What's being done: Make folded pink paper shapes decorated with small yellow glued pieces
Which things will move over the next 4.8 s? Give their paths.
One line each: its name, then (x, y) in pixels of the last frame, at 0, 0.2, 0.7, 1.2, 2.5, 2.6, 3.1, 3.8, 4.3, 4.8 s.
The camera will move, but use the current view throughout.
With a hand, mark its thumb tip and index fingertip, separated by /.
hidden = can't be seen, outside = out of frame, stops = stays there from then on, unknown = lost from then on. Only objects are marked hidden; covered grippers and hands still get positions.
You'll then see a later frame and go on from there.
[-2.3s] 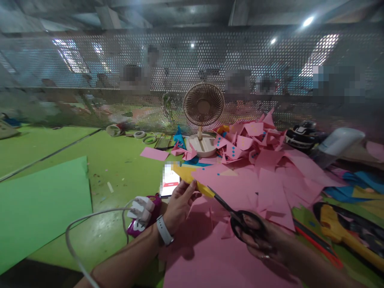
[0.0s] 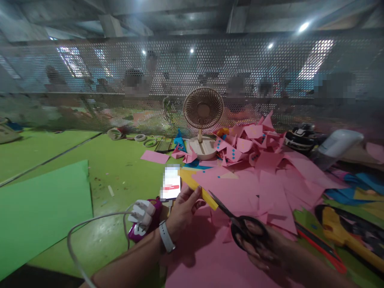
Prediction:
wide yellow paper piece: (196, 186) (196, 187) (196, 187) (199, 189) (203, 191) (203, 191) (202, 191) (204, 194) (207, 195) (208, 199)
left hand: (200, 190)/(202, 185) (201, 191)/(204, 186) (201, 191)/(203, 186) (204, 195)/(207, 190) (201, 192)/(201, 189) (200, 192)/(201, 189) (200, 192)/(201, 190) (204, 195)/(206, 191) (205, 196)/(208, 192) (202, 193)/(205, 192)

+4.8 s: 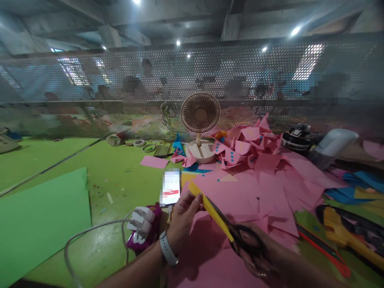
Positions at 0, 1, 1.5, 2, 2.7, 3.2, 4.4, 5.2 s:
wide yellow paper piece: (208, 204) (210, 206) (211, 206) (212, 206) (212, 206) (213, 209) (214, 209) (215, 213)
left hand: (201, 198)/(204, 197) (203, 201)/(207, 197) (204, 202)/(209, 199) (206, 203)/(211, 202) (202, 201)/(206, 203) (205, 202)/(208, 206) (207, 205)/(210, 207) (210, 207)/(213, 211)
right hand: (240, 226)/(234, 240) (239, 228)/(231, 240) (239, 228)/(231, 240) (237, 230)/(230, 240) (237, 225)/(233, 243) (238, 224)/(233, 244) (233, 230)/(227, 239) (232, 230)/(230, 241)

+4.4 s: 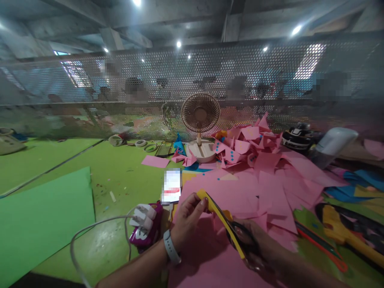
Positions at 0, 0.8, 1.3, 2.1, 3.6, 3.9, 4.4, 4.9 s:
black scissors: (232, 225) (231, 225) (231, 225) (242, 200) hidden hidden (247, 191) (247, 192)
wide yellow paper piece: (214, 206) (214, 210) (214, 211) (213, 204) (219, 174) (221, 179) stops
thin yellow paper strip: hidden hidden hidden (230, 221) (243, 184) (244, 185) (217, 188) (213, 192)
left hand: (207, 202)/(210, 204) (209, 204)/(212, 208) (209, 205)/(211, 211) (201, 195)/(203, 200) (212, 169)/(210, 170) (224, 173)/(222, 171) (222, 180)/(226, 182) (218, 191)/(216, 206)
right hand: (232, 226)/(226, 235) (231, 226)/(229, 237) (229, 228)/(229, 237) (245, 211)/(242, 213) (251, 195)/(254, 203) (251, 199)/(251, 204) (251, 198)/(247, 197) (251, 198)/(251, 191)

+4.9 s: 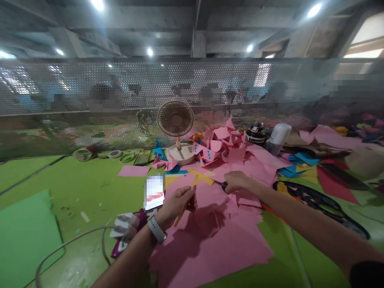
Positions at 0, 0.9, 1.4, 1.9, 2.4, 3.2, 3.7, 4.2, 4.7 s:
black scissors: (224, 186) (213, 193) (214, 202) (213, 207) stops
thin yellow paper strip: (192, 189) (184, 199) (184, 200) (180, 207) stops
left hand: (196, 187)/(196, 201) (191, 189)/(193, 198) (192, 190)/(194, 197) (194, 191)/(196, 198) (194, 192)/(198, 195) stops
right hand: (228, 189)/(228, 184) (214, 197)/(217, 199) (213, 205)/(218, 213) (212, 211)/(220, 218) (213, 211)/(218, 218) (212, 211)/(219, 218) (212, 211)/(220, 218) (212, 212)/(219, 219) (211, 218)/(220, 218)

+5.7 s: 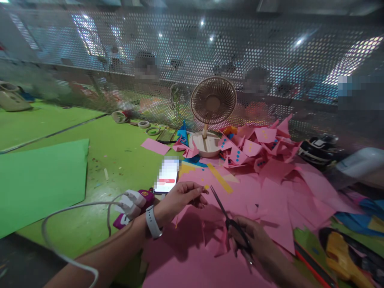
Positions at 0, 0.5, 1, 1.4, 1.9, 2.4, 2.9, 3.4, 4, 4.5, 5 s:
thin yellow paper strip: (190, 201) (190, 203) (191, 203) (190, 201) (191, 200) (192, 199) (204, 192) (204, 191) (204, 188) (206, 191) (205, 191)
right hand: (226, 225)/(230, 236) (224, 232)/(228, 240) (222, 234)/(231, 242) (224, 228)/(231, 240) (224, 226)/(230, 239) (224, 228)/(228, 238) (221, 232)/(226, 239) (222, 228)/(227, 239) (224, 227)/(228, 237) (222, 230)/(227, 241) (222, 230)/(227, 240)

